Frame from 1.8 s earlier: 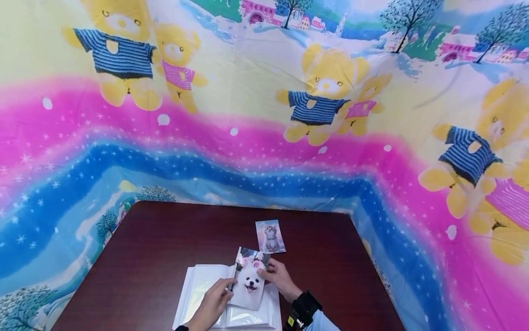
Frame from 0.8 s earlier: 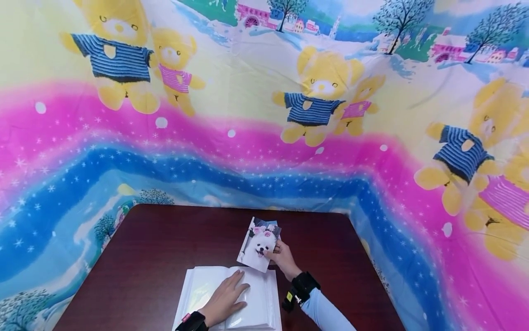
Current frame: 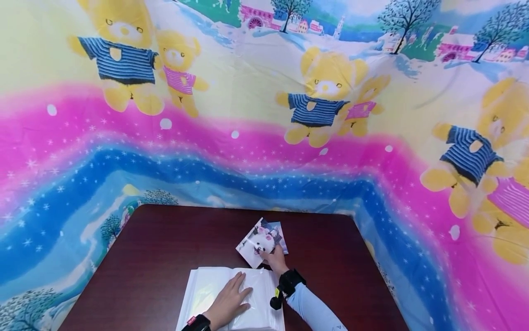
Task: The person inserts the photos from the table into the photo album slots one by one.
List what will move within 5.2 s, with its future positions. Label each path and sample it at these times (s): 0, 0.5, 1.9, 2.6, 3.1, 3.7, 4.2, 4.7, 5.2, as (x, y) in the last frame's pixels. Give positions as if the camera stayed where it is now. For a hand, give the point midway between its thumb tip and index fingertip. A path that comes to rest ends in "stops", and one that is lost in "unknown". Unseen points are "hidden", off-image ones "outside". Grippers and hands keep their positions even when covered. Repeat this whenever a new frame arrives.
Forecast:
white puppy photo: (258, 244) (258, 242) (252, 253) (252, 260) (251, 271) (251, 280) (250, 288) (250, 294) (250, 296)
right hand: (264, 249) (263, 248) (261, 234) (259, 242) (257, 250) (256, 256) (254, 265) stops

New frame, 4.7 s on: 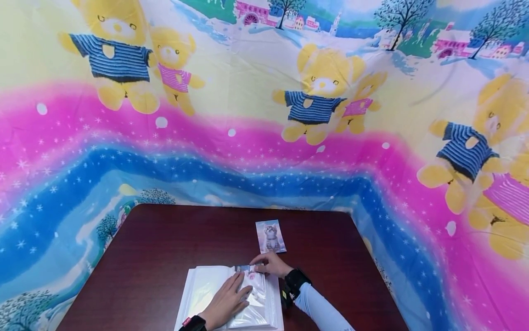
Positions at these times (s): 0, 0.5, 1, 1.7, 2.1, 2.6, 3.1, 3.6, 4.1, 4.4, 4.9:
left hand: (250, 296) (250, 296) (242, 277) (212, 271) (199, 283) (206, 290) (244, 300) (248, 306) stops
right hand: (253, 268) (253, 265) (250, 264) (218, 298) (221, 307) (236, 299) (274, 253) (281, 245) (281, 248) stops

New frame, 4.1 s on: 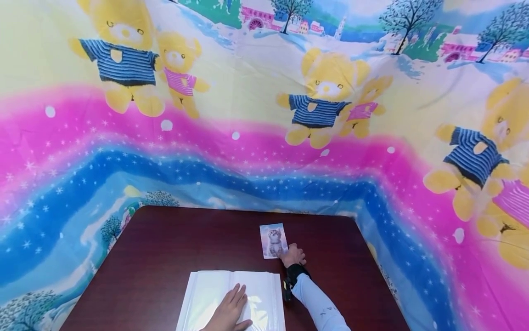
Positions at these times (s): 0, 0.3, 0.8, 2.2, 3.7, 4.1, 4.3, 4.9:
gray kitten photo: (274, 241) (274, 239) (275, 241) (247, 271) (262, 246) (260, 243) (255, 250) (255, 254)
left hand: (251, 310) (251, 310) (251, 310) (238, 285) (249, 298) stops
right hand: (284, 252) (285, 251) (286, 254) (261, 287) (276, 244) (273, 242) stops

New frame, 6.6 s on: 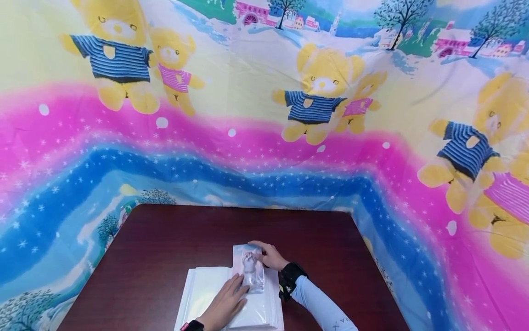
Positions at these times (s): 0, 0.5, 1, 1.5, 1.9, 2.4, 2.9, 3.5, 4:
gray kitten photo: (248, 269) (248, 281) (248, 291) (248, 294) (248, 295) (250, 295) (250, 295) (250, 295) hidden
white photo album: (230, 300) (230, 300) (230, 300) (230, 300) (230, 300) (230, 300) (230, 298) (245, 293) (254, 292)
left hand: (247, 295) (248, 294) (248, 295) (248, 295) (233, 292) (197, 284) unknown
right hand: (253, 250) (250, 258) (250, 267) (251, 271) (255, 275) (261, 282) (262, 283) (258, 278) (267, 267)

